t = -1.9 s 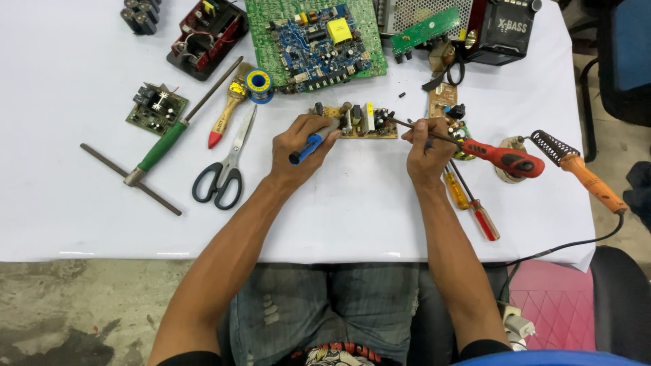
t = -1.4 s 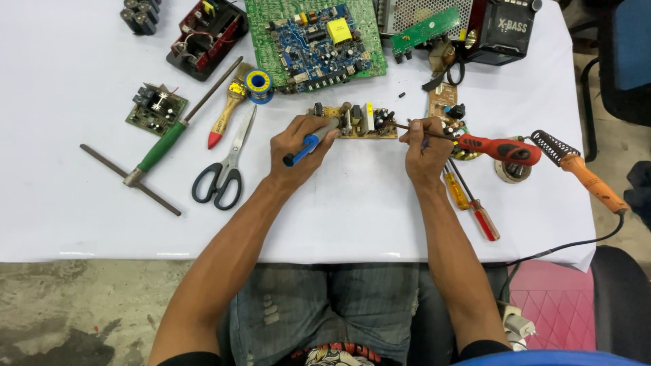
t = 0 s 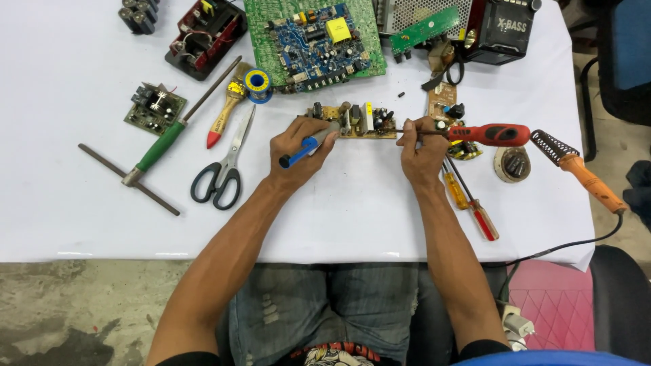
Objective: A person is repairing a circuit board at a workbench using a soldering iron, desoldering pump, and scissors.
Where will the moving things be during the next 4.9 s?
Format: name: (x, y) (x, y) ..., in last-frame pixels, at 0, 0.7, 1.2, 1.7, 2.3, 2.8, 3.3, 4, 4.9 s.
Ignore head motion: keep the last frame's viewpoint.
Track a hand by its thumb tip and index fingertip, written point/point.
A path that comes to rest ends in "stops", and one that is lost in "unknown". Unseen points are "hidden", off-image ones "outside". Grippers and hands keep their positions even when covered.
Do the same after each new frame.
blue and grey desoldering pump: (307, 146) (309, 144) (308, 143) (309, 145) (312, 145) (309, 145) (314, 145) (309, 142) (321, 147)
large red and black screwdriver: (463, 133) (467, 143) (469, 141) (460, 142) (453, 141) (449, 145) (441, 150) (468, 146) (451, 104)
right hand: (412, 122)/(406, 133) (418, 118)/(412, 127) (418, 118)/(411, 129) (407, 123)/(401, 135) (400, 124)/(394, 132) (395, 124)/(391, 131) (391, 126)/(387, 131) (420, 116)/(409, 119) (397, 100)/(395, 106)

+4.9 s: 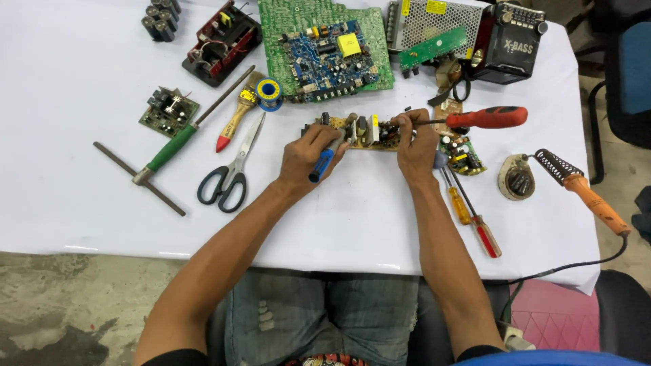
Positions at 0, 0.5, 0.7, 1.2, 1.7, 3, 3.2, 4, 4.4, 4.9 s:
blue and grey desoldering pump: (328, 156) (330, 138) (331, 140) (332, 139) (330, 136) (326, 138) (327, 140) stops
left hand: (346, 141)/(339, 136) (348, 134)/(343, 124) (349, 134)/(344, 123) (348, 132)/(346, 119) (349, 131)/(344, 121) (349, 131)/(342, 127) stops
right hand: (403, 114)/(401, 120) (394, 117)/(394, 116) (394, 114)/(397, 113) (388, 116)/(390, 112) (393, 116)/(393, 119) (395, 113)/(392, 120) stops

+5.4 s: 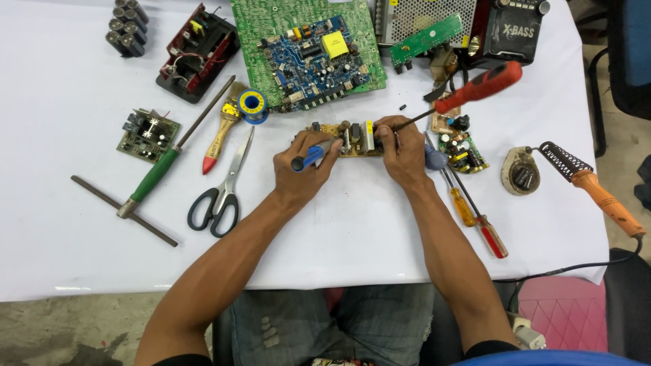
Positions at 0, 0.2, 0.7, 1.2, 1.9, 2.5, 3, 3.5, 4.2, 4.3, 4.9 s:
blue and grey desoldering pump: (315, 153) (314, 152) (313, 159) (313, 156) (307, 151) (304, 152) (300, 150) (285, 140) (286, 141) (288, 143) (307, 155)
large red and black screwdriver: (448, 103) (447, 120) (457, 138) (454, 123) (451, 110) (416, 172) (394, 180) (380, 189) (376, 197) (376, 196) (423, 172)
left hand: (338, 141)/(330, 141) (339, 141)/(330, 142) (341, 144)/(333, 144) (336, 141)/(325, 143) (335, 142)/(323, 144) (329, 140)/(321, 141) (326, 138)/(317, 140) (319, 131)/(310, 135) (322, 131)/(309, 135) (322, 133)/(311, 135) (333, 144)/(322, 144)
right hand: (382, 123)/(379, 132) (382, 122)/(380, 130) (391, 120)/(384, 124) (396, 120)/(390, 126) (393, 120)/(388, 128) (350, 151)/(349, 149) (335, 153)/(337, 150) (331, 153)/(333, 150) (331, 157)/(330, 154) (330, 158)/(330, 154) (356, 145)/(357, 145)

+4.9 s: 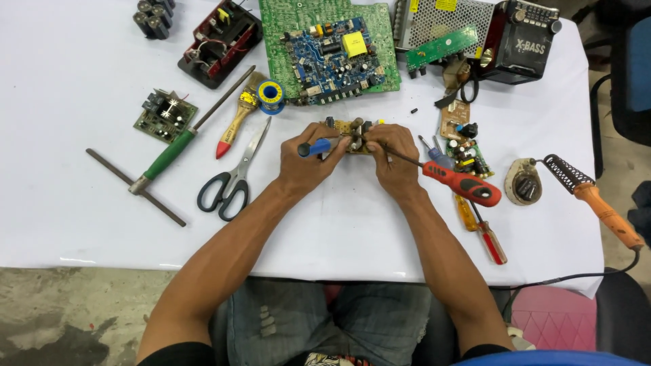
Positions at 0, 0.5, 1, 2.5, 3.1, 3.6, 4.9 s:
large red and black screwdriver: (433, 171) (426, 159) (436, 146) (458, 130) (463, 131) (468, 134) (480, 127)
right hand: (370, 140)/(370, 141) (372, 140)/(375, 144) (373, 139)/(376, 144) (398, 132)/(398, 137) (401, 132)/(402, 138) (403, 131)/(402, 139) (420, 125)/(419, 134)

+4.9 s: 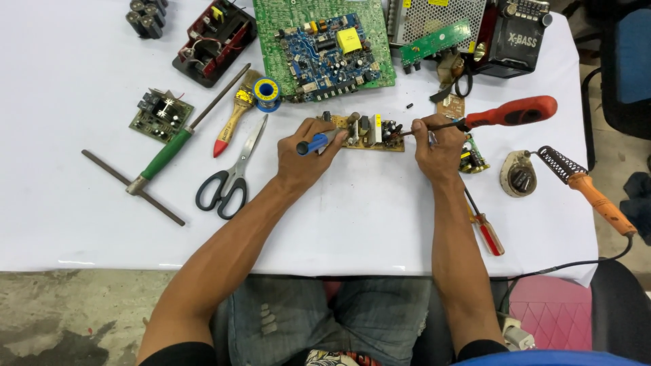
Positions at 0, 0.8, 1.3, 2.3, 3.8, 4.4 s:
large red and black screwdriver: (475, 120) (468, 119) (470, 115) (469, 117) (458, 131) (423, 148)
right hand: (416, 120)/(415, 129) (416, 119)/(416, 128) (415, 118)/(415, 129) (410, 121)/(409, 132) (398, 120)/(396, 124) (371, 132)/(375, 138)

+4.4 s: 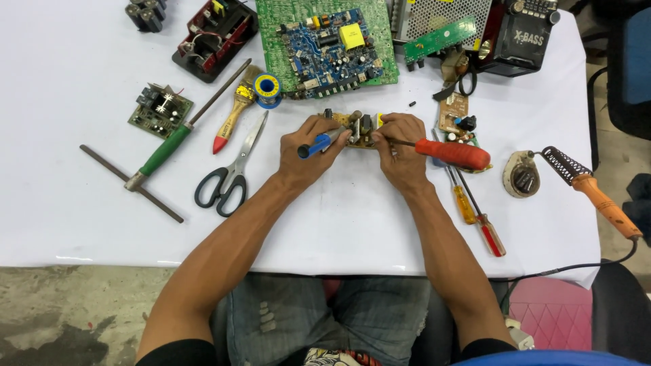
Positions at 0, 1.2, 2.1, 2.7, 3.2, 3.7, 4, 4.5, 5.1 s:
blue and grey desoldering pump: (321, 142) (323, 147) (324, 146) (327, 149) (318, 144) (302, 160) stops
large red and black screwdriver: (426, 147) (440, 143) (437, 151) (435, 154) (493, 138) (486, 151) (477, 152) (466, 154) (469, 152)
left hand: (348, 131)/(340, 127) (350, 135)/(342, 135) (353, 136)/(346, 132) (354, 138)/(347, 134) (346, 132)/(337, 131) (334, 144)/(327, 141) stops
right hand: (374, 131)/(378, 137) (376, 135)/(377, 141) (374, 134)/(376, 138) (374, 132)/(375, 136) (421, 124)/(412, 129) (416, 134)/(411, 139) (410, 135)/(405, 141) (402, 136)/(399, 141) (407, 136)/(405, 141)

